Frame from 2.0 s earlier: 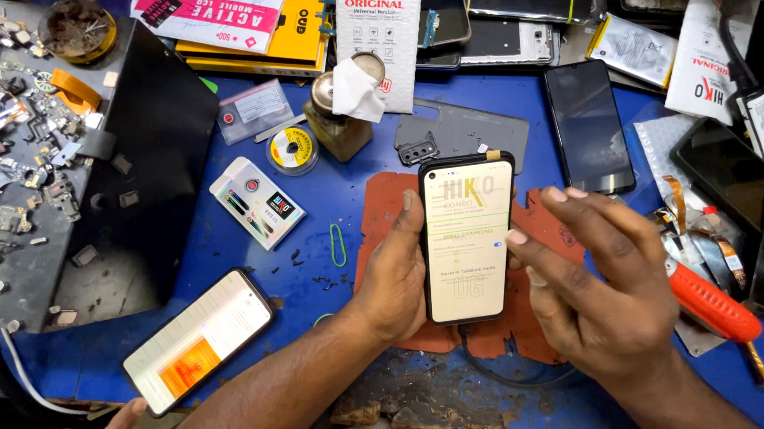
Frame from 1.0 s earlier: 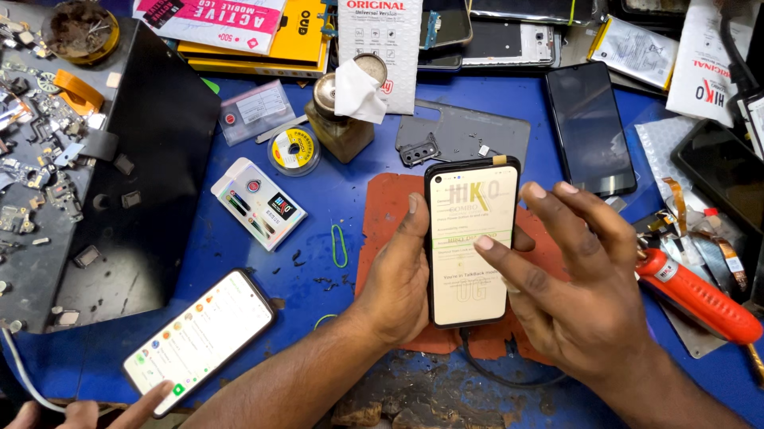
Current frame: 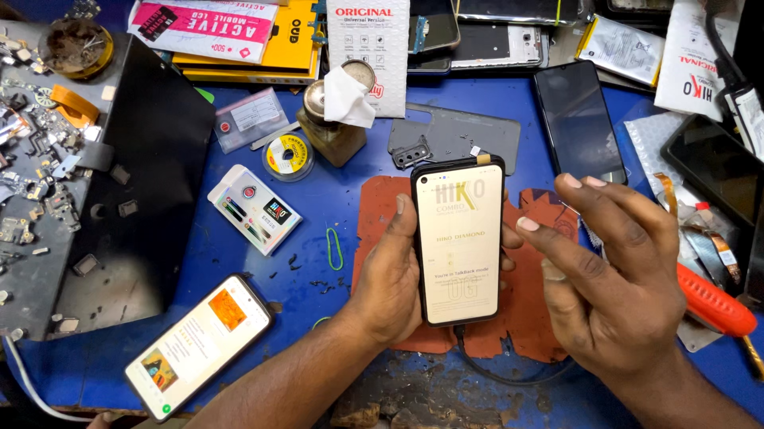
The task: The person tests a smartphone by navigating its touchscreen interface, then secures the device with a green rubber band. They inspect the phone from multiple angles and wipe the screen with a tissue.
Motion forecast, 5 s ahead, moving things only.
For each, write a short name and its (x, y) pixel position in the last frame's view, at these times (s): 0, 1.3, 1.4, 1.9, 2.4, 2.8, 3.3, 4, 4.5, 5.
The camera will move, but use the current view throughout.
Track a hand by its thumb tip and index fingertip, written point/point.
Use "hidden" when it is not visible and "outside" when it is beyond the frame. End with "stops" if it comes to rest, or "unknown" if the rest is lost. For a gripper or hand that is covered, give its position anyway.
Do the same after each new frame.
black smartphone with HIKO screen film: (460, 242) (451, 229) (456, 231) (471, 244) (485, 267) (483, 265) (481, 265) (454, 226) stops
left hand: (397, 195)/(490, 199) (382, 182)/(478, 183) (389, 189)/(475, 190) (413, 197)/(493, 198) (434, 217)/(502, 228) (429, 215)/(499, 225) (430, 216)/(503, 227) (387, 187)/(475, 180) (383, 191)/(474, 191) (392, 189)/(478, 189)
right hand: (548, 253)/(529, 230) (499, 306)/(471, 286) (491, 297)/(467, 275) (509, 270)/(494, 236) (485, 269)/(487, 213) (487, 275)/(490, 219) (479, 275)/(482, 220) (471, 322)/(497, 218) (466, 329)/(503, 205) (501, 274)/(510, 228)

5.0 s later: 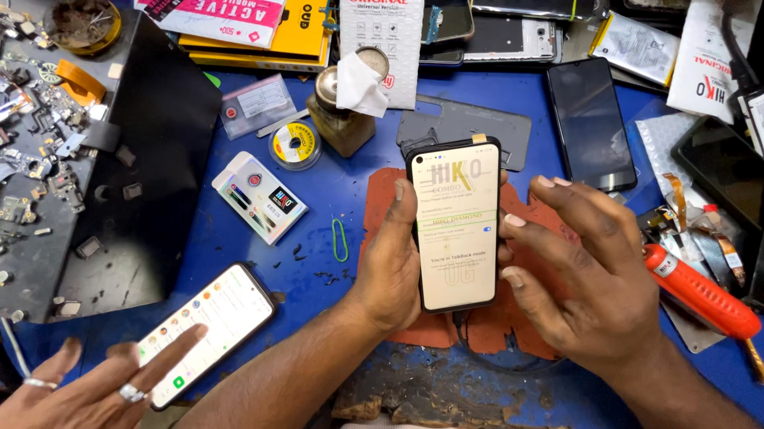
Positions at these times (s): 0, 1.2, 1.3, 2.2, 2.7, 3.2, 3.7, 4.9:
black smartphone with HIKO screen film: (457, 225) (488, 264) (487, 265) (457, 229) (458, 224) (463, 224) (474, 235) (454, 211)
left hand: (397, 182)/(484, 185) (439, 216)/(511, 228) (438, 218)/(506, 230) (394, 184)/(489, 187) (399, 177)/(491, 188) (399, 178)/(493, 179) (419, 188)/(501, 195) (391, 168)/(488, 165)
right hand: (504, 271)/(516, 225) (479, 282)/(485, 218) (476, 283)/(475, 221) (538, 250)/(544, 209) (530, 252)/(521, 227) (499, 279)/(485, 246) (505, 267)/(501, 215) (495, 308)/(467, 291)

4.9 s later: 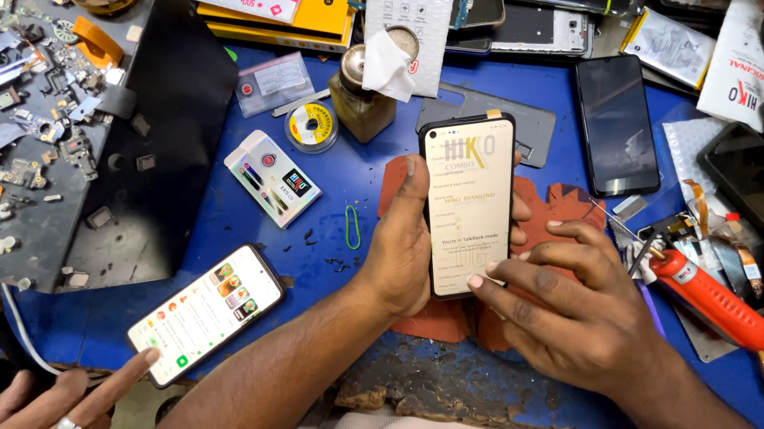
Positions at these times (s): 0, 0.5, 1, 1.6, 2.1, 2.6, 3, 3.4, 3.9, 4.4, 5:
black smartphone with HIKO screen film: (468, 205) (477, 218) (478, 223) (478, 224) (475, 220) (483, 226) (485, 234) (485, 234) (475, 209) (467, 196) (469, 197)
left hand: (407, 157)/(505, 160) (416, 169)/(511, 185) (419, 172)/(514, 191) (420, 173)/(513, 192) (414, 170)/(509, 181) (423, 176)/(515, 193) (432, 186)/(507, 200) (432, 185)/(508, 199) (415, 158)/(512, 173) (406, 148)/(505, 152) (405, 146)/(506, 155)
right hand: (502, 306)/(476, 287) (512, 286)/(488, 263) (514, 284)/(494, 261) (524, 276)/(507, 254) (503, 313)/(478, 291) (504, 291)/(486, 269) (519, 277)/(499, 248) (520, 268)/(508, 236) (524, 280)/(500, 263) (498, 312)/(471, 293) (508, 299)/(482, 276)

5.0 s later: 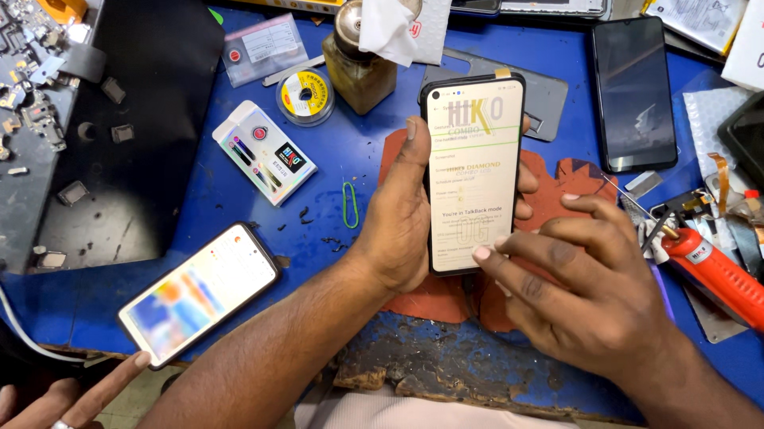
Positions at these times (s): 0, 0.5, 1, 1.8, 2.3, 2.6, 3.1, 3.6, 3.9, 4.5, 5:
black smartphone with HIKO screen film: (473, 174) (472, 181) (475, 188) (483, 208) (483, 205) (485, 204) (483, 204) (485, 203) (484, 205) (476, 205) (473, 204)
left hand: (406, 119)/(512, 129) (408, 128)/(512, 137) (412, 137)/(514, 151) (427, 159)/(514, 173) (427, 156)/(511, 170) (427, 156)/(509, 177) (425, 154)/(509, 164) (428, 153)/(512, 174) (428, 152)/(512, 174) (417, 153)/(509, 169) (415, 152)/(507, 167)
right hand: (510, 279)/(484, 256) (501, 299)/(478, 272) (513, 268)/(494, 245) (522, 246)/(518, 216) (518, 250)/(512, 217) (504, 259)/(497, 221) (513, 251)/(513, 214) (506, 256)/(501, 219) (508, 256)/(498, 219) (541, 235)/(543, 209) (538, 235)/(541, 206)

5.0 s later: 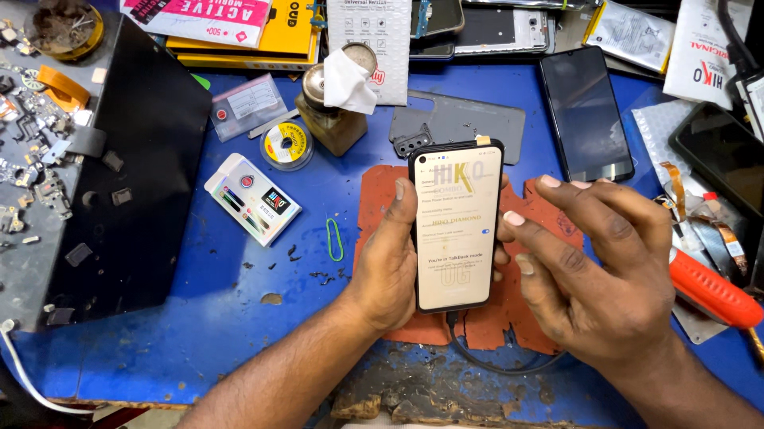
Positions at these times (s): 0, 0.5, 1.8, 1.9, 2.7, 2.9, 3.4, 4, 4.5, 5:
right hand: (519, 251)/(516, 224) (518, 251)/(514, 218) (503, 259)/(507, 213) (505, 258)/(507, 212) (498, 263)/(504, 213) (491, 269)/(486, 217) (509, 258)/(513, 213) (509, 258)/(513, 213) (510, 258)/(509, 218) (501, 260)/(502, 216)

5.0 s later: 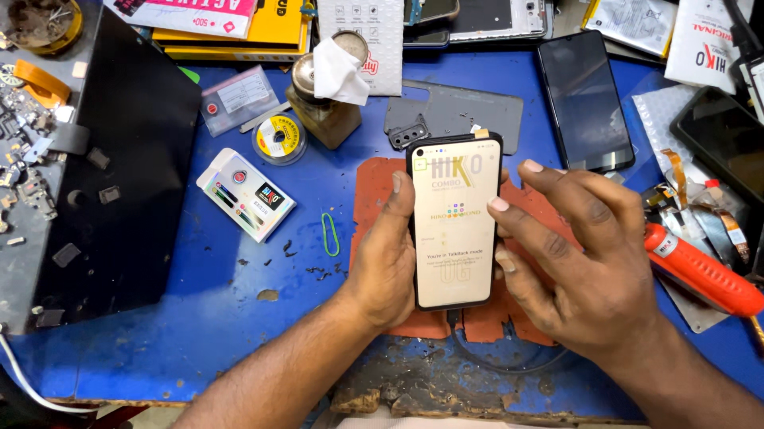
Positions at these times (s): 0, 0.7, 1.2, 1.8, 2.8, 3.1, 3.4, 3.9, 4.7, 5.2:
black smartphone with HIKO screen film: (455, 222) (479, 248) (481, 251) (481, 253) (460, 226) (464, 233) (475, 245) (469, 240) (461, 232) (471, 240)
left hand: (394, 177)/(479, 172) (424, 199)/(506, 211) (430, 202)/(506, 212) (431, 204)/(502, 214) (400, 180)/(492, 185) (409, 185)/(491, 189) (422, 196)/(496, 203) (414, 193)/(491, 198) (399, 187)/(494, 198) (416, 193)/(496, 202)
right hand: (499, 251)/(500, 207) (480, 267)/(476, 203) (488, 262)/(500, 195) (472, 270)/(468, 206) (497, 255)/(501, 202) (488, 263)/(495, 200) (484, 264)/(488, 202) (499, 253)/(513, 193) (539, 235)/(514, 195) (479, 271)/(486, 203)

